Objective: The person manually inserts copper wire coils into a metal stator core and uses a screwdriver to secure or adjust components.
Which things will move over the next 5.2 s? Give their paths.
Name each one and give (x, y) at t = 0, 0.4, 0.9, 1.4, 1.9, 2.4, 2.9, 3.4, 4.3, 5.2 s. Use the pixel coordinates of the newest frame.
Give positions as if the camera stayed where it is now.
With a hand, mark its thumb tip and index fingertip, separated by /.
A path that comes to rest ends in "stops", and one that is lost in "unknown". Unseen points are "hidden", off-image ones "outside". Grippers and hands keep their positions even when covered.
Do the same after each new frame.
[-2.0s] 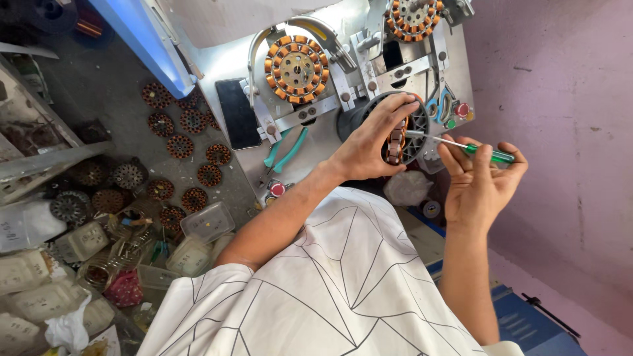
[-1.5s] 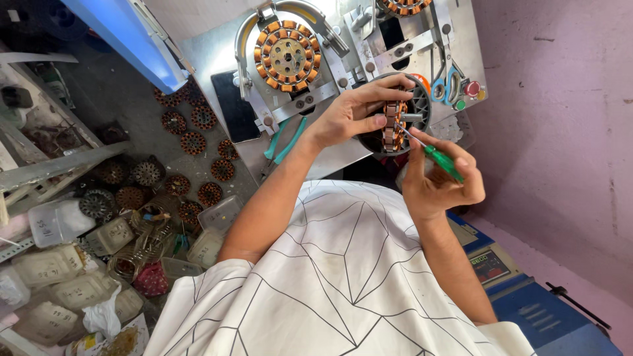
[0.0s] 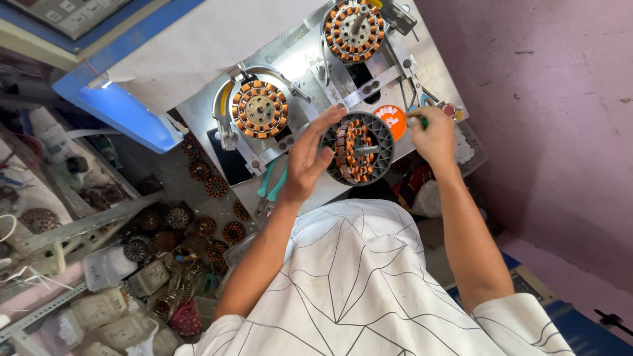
copper-wound stator with shaft: (354, 150) (354, 150) (354, 150) (354, 150) (354, 150) (354, 150) (354, 150) (341, 163) (342, 165) (336, 159)
green-handled screwdriver: (422, 122) (394, 108) (397, 112) (433, 136) (398, 227) (362, 208) (352, 201) (349, 183) (360, 156) (370, 168)
small white insulation strip: hidden hidden hidden (414, 125) (366, 202) (339, 203) (329, 189) (329, 165) (333, 164) hidden
left hand: (335, 147)/(343, 112) outside/(628, 290) outside (529, 274)/(565, 252) (361, 205)/(359, 197) (335, 204)/(334, 199) (326, 191)/(322, 184) (312, 170)/(324, 142) (321, 172)/(325, 146) (335, 199)/(320, 125)
right hand: (411, 116)/(411, 108) (385, 110)/(390, 105) (390, 113)/(394, 106) (414, 128)/(416, 119) (374, 203)/(378, 200) (349, 204)/(347, 201) (335, 192)/(335, 186) (335, 168)/(334, 164) (337, 163)/(337, 155) (353, 161)/(358, 134)

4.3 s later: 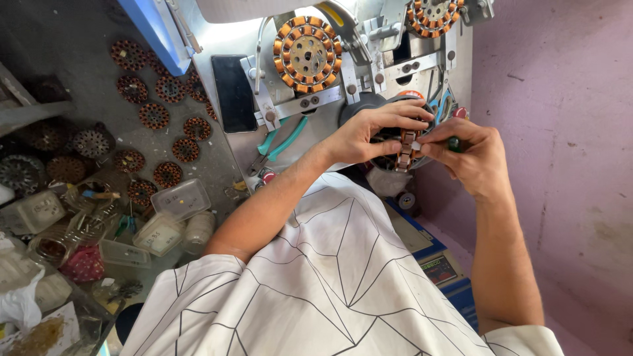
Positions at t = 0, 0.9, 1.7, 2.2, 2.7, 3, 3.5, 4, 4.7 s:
copper-wound stator with shaft: (408, 146) (406, 139) (410, 147) (411, 146) (413, 142) (429, 126) (421, 127) (433, 125) (443, 122)
green-handled screwdriver: (454, 146) (448, 159) (442, 182) (480, 154) (458, 134) (527, 121) (431, 121) (434, 112) (492, 180)
left hand: (401, 151)/(424, 126) (403, 182)/(425, 101) (407, 148)/(431, 127) (406, 144)/(427, 128) (412, 136)/(430, 123) (420, 125)/(438, 88) (419, 110)/(419, 84) (429, 103)/(430, 82) (460, 163)/(464, 154)
right hand: (421, 146)/(424, 138) (432, 147)/(445, 121) (430, 171)/(463, 204) (456, 149)/(504, 158) (442, 138)/(467, 124) (533, 99)/(532, 94) (410, 107)/(416, 99) (412, 105)/(417, 101) (464, 163)/(476, 158)

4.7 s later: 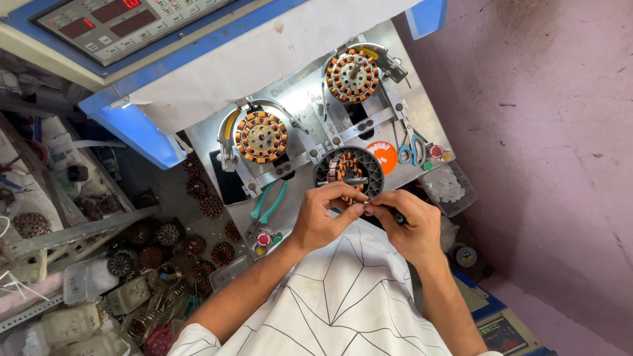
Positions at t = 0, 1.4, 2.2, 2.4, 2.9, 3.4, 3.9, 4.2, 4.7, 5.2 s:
copper-wound stator with shaft: (344, 174) (344, 174) (335, 201) (338, 202) stops
green-handled screwdriver: (400, 218) (386, 220) (353, 233) (348, 228) (372, 204) (385, 197) (383, 202) (376, 213) (348, 230) (359, 196)
small white insulation strip: (367, 202) (358, 203) (337, 205) (335, 204) (347, 207) (358, 204) hidden hidden hidden hidden
left hand: (362, 206)/(365, 198) (351, 202)/(351, 197) (330, 212)/(338, 190) (335, 204)/(343, 190) (338, 206)/(345, 191) (335, 216)/(343, 188) (347, 242)/(335, 169) (350, 233)/(331, 172) (328, 209)/(336, 191) (329, 207)/(335, 191)
right hand: (371, 206)/(376, 199) (364, 205)/(367, 198) (340, 208)/(341, 207) (342, 208)/(338, 204) (352, 209)/(354, 200) (360, 203)/(362, 194) (383, 193)/(401, 172) (368, 210)/(406, 206) (345, 221)/(360, 238) (352, 196)/(371, 184)

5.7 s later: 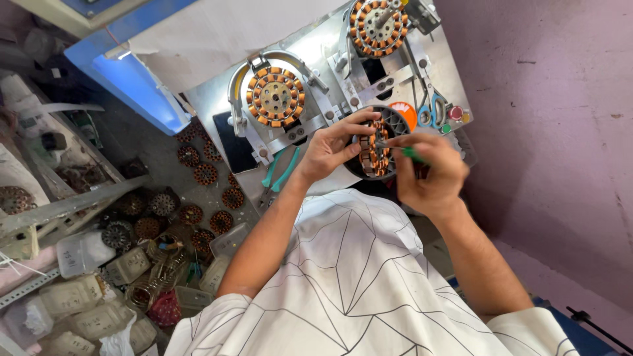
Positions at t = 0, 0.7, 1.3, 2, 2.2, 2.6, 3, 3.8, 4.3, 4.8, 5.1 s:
copper-wound stator with shaft: (374, 148) (375, 140) (375, 140) (364, 155) (364, 161) (365, 159) (366, 159) (366, 157) (366, 156) (360, 155) (358, 153)
green-handled screwdriver: (407, 151) (411, 122) (439, 190) (386, 189) (382, 183) (381, 182) (374, 178) (404, 150) (403, 146) (399, 156) (360, 168)
small white insulation strip: hidden hidden (401, 175) (364, 167) (360, 162) (359, 158) (355, 156) (371, 158) hidden hidden hidden
left hand: (361, 149)/(372, 133) (395, 139)/(400, 123) (394, 178)/(393, 171) (343, 167)/(347, 140) (345, 166)/(357, 142) (352, 164)/(358, 145) (354, 157)/(363, 143) (354, 170)/(362, 139) (356, 170)/(364, 127) (370, 179)/(345, 113) (369, 172)/(345, 111)
right hand: (398, 148)/(413, 140) (404, 119)/(407, 114) (405, 181)/(410, 173) (373, 171)/(374, 167) (364, 165)/(366, 160) (363, 162)/(366, 160) (360, 161)/(359, 156) (375, 157)/(377, 149) (373, 156)/(377, 142) (383, 155)/(432, 138) (355, 162)/(368, 157)

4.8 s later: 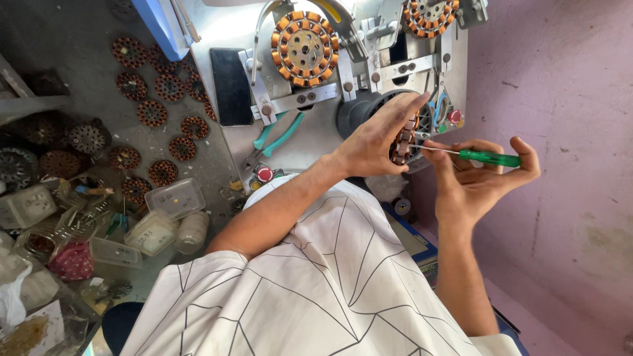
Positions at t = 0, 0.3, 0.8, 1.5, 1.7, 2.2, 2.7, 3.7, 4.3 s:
copper-wound stator with shaft: (404, 140) (403, 138) (404, 137) (406, 148) (402, 145) (405, 143) (416, 134) (407, 130) (407, 130)
green-handled screwdriver: (465, 153) (431, 157) (421, 160) (441, 165) (459, 154) (452, 119) (438, 125) (499, 183) (453, 212)
small white insulation strip: hidden hidden hidden hidden hidden hidden hidden (472, 160) (421, 187)
left hand: (406, 167)/(424, 94) (408, 160)/(423, 92) (406, 166)/(424, 94) (400, 150)/(420, 132) (398, 144)/(418, 128) (402, 143)/(417, 129) (407, 118)/(418, 92) (461, 168)/(461, 155) (414, 186)/(419, 182)
right hand: (447, 148)/(508, 143) (413, 148)/(461, 149) (413, 153)/(437, 158) (425, 156)/(457, 172) (441, 147)/(488, 151) (433, 126)/(475, 101) (432, 118)/(433, 112) (472, 164)/(491, 162) (423, 192)/(430, 186)

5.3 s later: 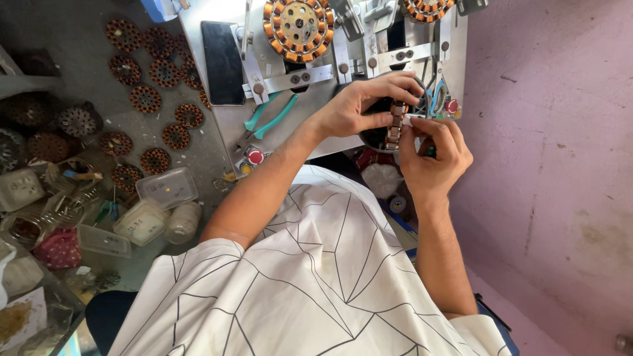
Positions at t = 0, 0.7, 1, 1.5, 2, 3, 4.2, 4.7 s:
green-handled screwdriver: (430, 149) (430, 135) (450, 116) (450, 120) (448, 122) (446, 157) (475, 77) (484, 66)
left hand: (396, 126)/(415, 105) (400, 117)/(416, 101) (400, 118)/(419, 99) (395, 132)/(419, 97) (397, 162)/(423, 72) (417, 148)/(442, 82) (416, 105)/(433, 90) outside
right hand: (410, 125)/(415, 122) (409, 123)/(412, 114) (413, 124)/(418, 115) (413, 121)/(417, 113) (449, 113)/(472, 88) (431, 139)/(461, 171) (452, 88)/(498, 51) (481, 71)/(503, 38)

